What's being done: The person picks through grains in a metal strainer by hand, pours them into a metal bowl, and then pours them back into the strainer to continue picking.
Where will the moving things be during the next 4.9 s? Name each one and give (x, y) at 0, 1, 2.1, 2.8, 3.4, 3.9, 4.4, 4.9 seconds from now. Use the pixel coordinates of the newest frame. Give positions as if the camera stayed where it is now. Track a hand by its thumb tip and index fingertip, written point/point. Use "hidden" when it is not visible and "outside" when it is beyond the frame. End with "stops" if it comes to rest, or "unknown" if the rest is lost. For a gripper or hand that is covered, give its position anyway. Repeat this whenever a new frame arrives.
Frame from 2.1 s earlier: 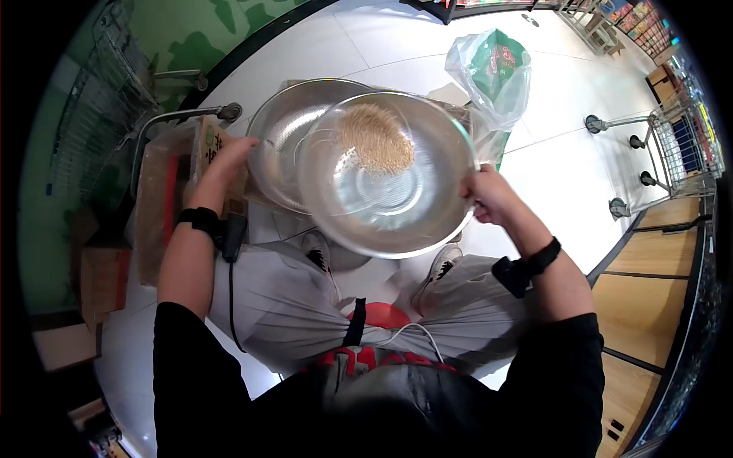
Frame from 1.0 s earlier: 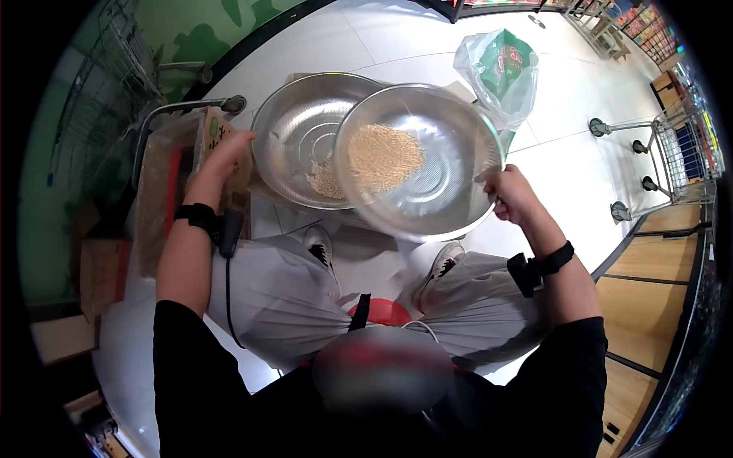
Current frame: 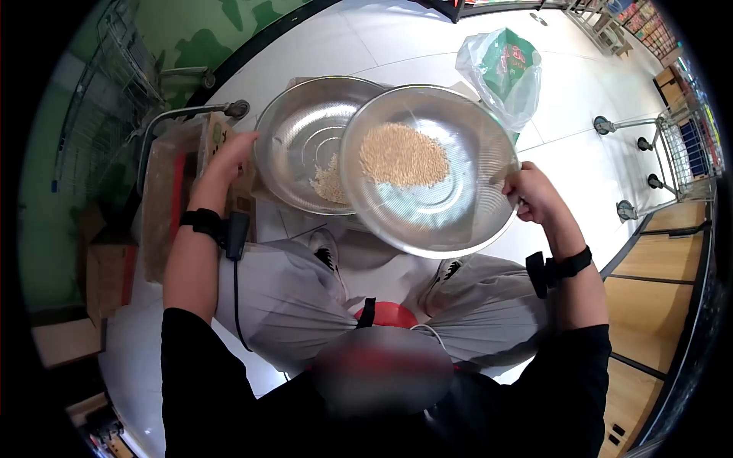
round metal mesh strainer with grains: (429, 171) (403, 174) (403, 164) (401, 169) (405, 150) (412, 149) stops
left hand: (260, 126)/(259, 135) (249, 135)/(249, 141) (249, 105)/(239, 106) (325, 175)/(336, 157) (342, 181)/(345, 146) (353, 177)/(355, 143) stops
right hand: (505, 180)/(502, 178) (485, 189)/(486, 186) (483, 184)/(485, 182) (488, 172)/(484, 170) (468, 148)/(468, 139) (443, 164)/(444, 161) stops

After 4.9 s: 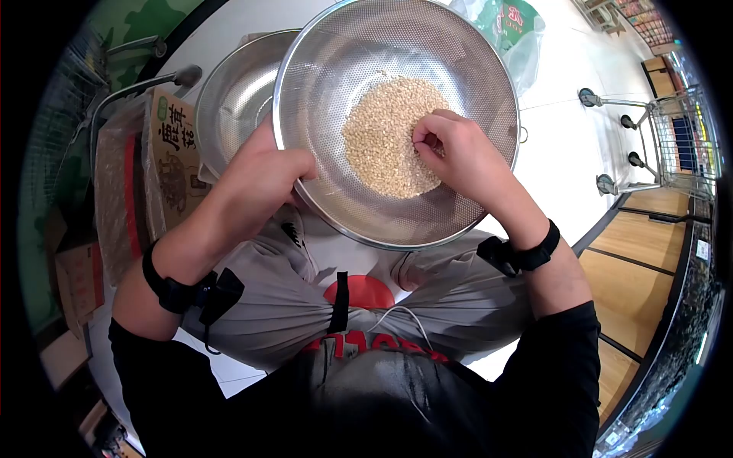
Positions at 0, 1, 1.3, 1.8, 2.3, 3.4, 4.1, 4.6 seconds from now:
round metal mesh strainer with grains: (396, 123) (390, 121) (388, 120) (382, 117) (387, 118) (383, 114) stops
left hand: (315, 164)/(323, 112) (311, 162)/(318, 109) (313, 158)/(320, 110) (309, 154)/(317, 109) (312, 153)/(322, 113) (306, 154)/(314, 109) (299, 156)/(307, 104) (302, 152)/(311, 108)
right hand: (424, 143)/(425, 136) (411, 151)/(412, 141) (411, 149)/(414, 141) (426, 141)/(425, 132) (413, 146)/(411, 139) (413, 147)/(413, 138) (418, 145)/(415, 136) (439, 129)/(436, 121)

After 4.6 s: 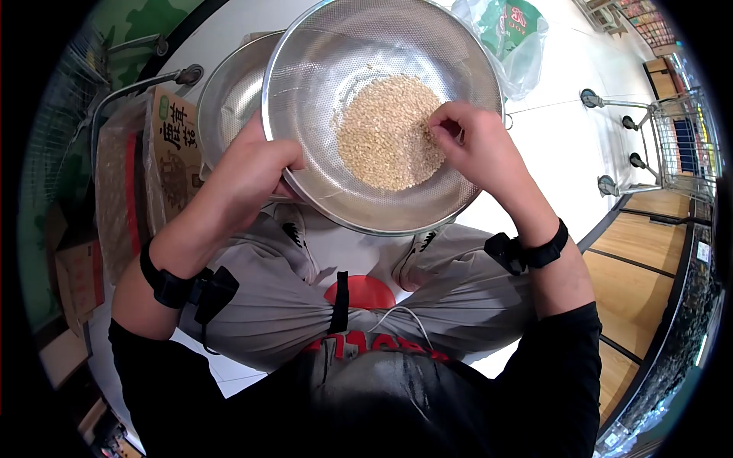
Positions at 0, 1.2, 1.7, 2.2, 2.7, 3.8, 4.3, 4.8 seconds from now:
round metal mesh strainer with grains: (383, 114) (385, 116) (327, 82) (309, 68) (359, 89) (375, 106) (356, 87) (328, 85)
left hand: (304, 152)/(313, 108) (305, 155)/(308, 105) (252, 129)/(257, 103) (234, 118)/(243, 101) (273, 130)/(278, 97) (275, 135)/(286, 130) (262, 132)/(273, 123) (248, 135)/(261, 128)
right hand: (442, 130)/(439, 122) (415, 133)/(413, 124) (448, 104)/(448, 106) (443, 121)/(440, 117) (431, 123)/(424, 112) (525, 82)/(517, 71) (535, 83)/(528, 73) (537, 131)/(533, 103)

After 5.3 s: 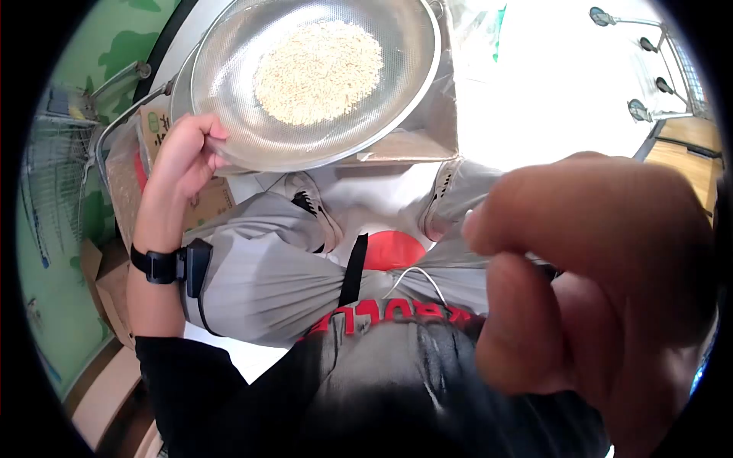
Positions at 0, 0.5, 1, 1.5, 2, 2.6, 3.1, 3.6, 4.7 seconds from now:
round metal mesh strainer with grains: (315, 69) (336, 54) (337, 58) (340, 60) (345, 64) (339, 71) (317, 63) (307, 56) (257, 42)
left hand: (224, 126)/(238, 119) (230, 119)/(245, 95) (238, 130)/(253, 102) (239, 129)/(257, 99) (245, 128)/(263, 97) (248, 137)/(258, 94) (235, 128)/(251, 94) (225, 129)/(239, 98) (195, 123)/(211, 103)
right hand: (503, 241)/(522, 228) (523, 97)/(488, 74) (444, 37)/(438, 20) (427, 58)/(422, 49) (405, 89)/(401, 86) (393, 95)/(393, 91) (406, 55)/(404, 55) (424, 22)/(412, 21) (434, 75)/(415, 65)

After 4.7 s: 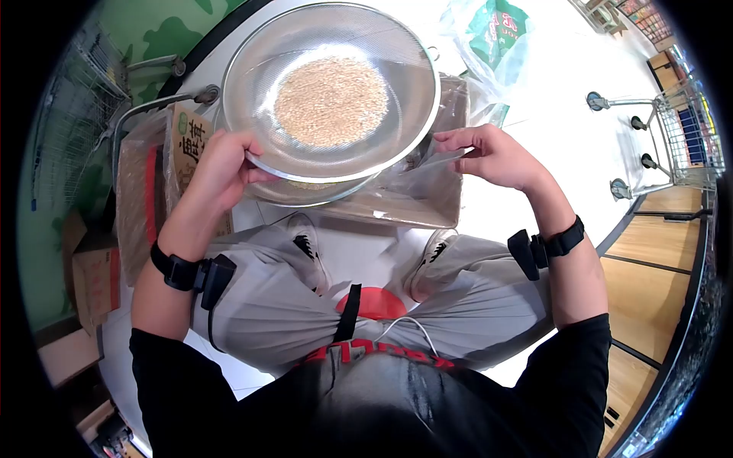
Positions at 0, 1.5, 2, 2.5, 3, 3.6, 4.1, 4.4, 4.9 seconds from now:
round metal mesh strainer with grains: (330, 93) (401, 132) (400, 139) (386, 128) (382, 126) (334, 93) (344, 99) (365, 115) (377, 127)
left hand: (261, 141)/(273, 129) (322, 166)/(332, 137) (328, 172)/(336, 137) (315, 164)/(325, 132) (308, 161)/(319, 129) (266, 133)/(276, 119) (270, 138)/(281, 121) (290, 145)/(299, 120) (300, 152)/(311, 122)
right hand: (455, 158)/(442, 147) (407, 155)/(406, 151) (394, 163)/(392, 157) (418, 131)/(412, 131) (429, 128)/(417, 128) (443, 140)/(439, 142) (441, 126)/(441, 125) (435, 117)/(436, 117) (455, 107)/(452, 105)

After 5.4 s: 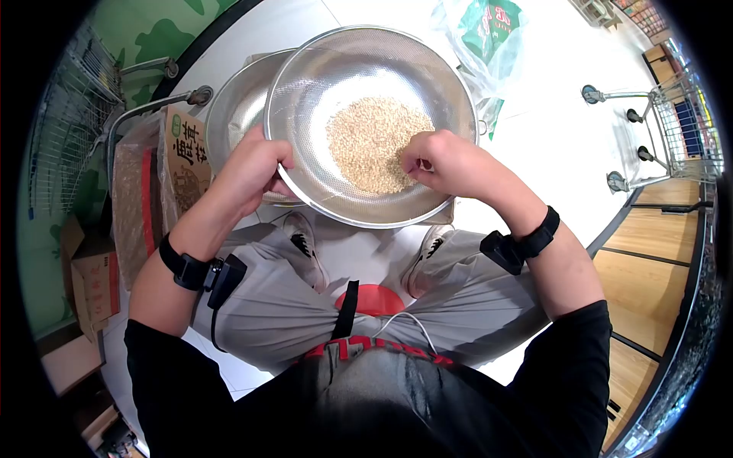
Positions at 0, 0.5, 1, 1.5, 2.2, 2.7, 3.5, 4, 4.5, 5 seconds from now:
round metal mesh strainer with grains: (371, 126) (373, 129) (375, 131) (374, 134) (373, 131) (374, 133) (316, 79) (327, 86) (331, 85) (344, 108)
left hand: (293, 154)/(305, 125) (295, 157)/(304, 122) (298, 157)/(305, 122) (295, 158)/(301, 126) (295, 156)/(303, 125) (297, 156)/(303, 125) (268, 126)/(278, 119) (275, 135)/(285, 127) (273, 139)/(281, 128) (271, 159)/(279, 147)
right hand: (420, 169)/(415, 165) (416, 178)/(411, 173) (416, 182)/(413, 177) (410, 182)/(411, 179) (419, 176)/(416, 171) (413, 181)/(413, 178) (456, 101)/(451, 86) (487, 80)/(501, 70) (502, 88)/(511, 80) (505, 88)/(512, 81)

